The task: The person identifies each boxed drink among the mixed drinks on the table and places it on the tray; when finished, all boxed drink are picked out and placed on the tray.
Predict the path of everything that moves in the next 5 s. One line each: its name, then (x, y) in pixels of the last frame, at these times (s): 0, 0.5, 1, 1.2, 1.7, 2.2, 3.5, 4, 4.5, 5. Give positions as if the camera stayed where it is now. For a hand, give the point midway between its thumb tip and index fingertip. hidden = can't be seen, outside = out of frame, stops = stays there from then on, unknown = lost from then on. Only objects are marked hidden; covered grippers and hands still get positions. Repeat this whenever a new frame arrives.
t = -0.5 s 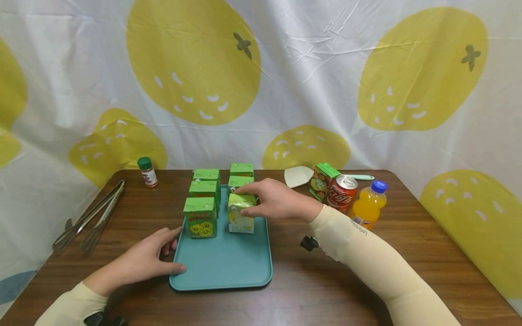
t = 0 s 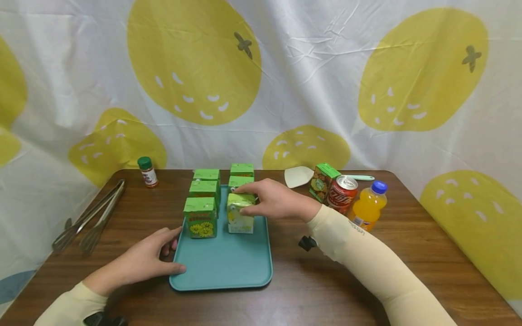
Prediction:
right hand: (240, 200) (239, 200) (243, 200) (247, 196) (272, 167) (296, 150) (321, 166) (323, 170) stops

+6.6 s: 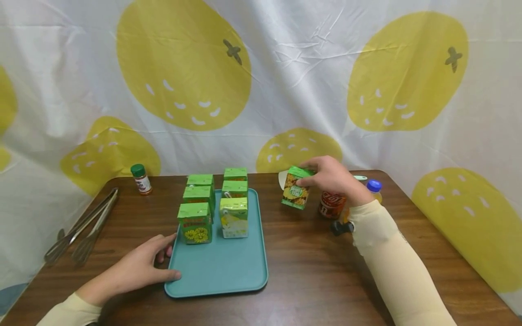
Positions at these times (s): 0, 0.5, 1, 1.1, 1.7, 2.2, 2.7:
green and brown drink carton: (297, 187) (287, 194) (274, 206) (271, 208) (245, 229) (235, 242) (233, 246)
right hand: (298, 175) (287, 181) (274, 192) (271, 195) (246, 215) (236, 227) (233, 232)

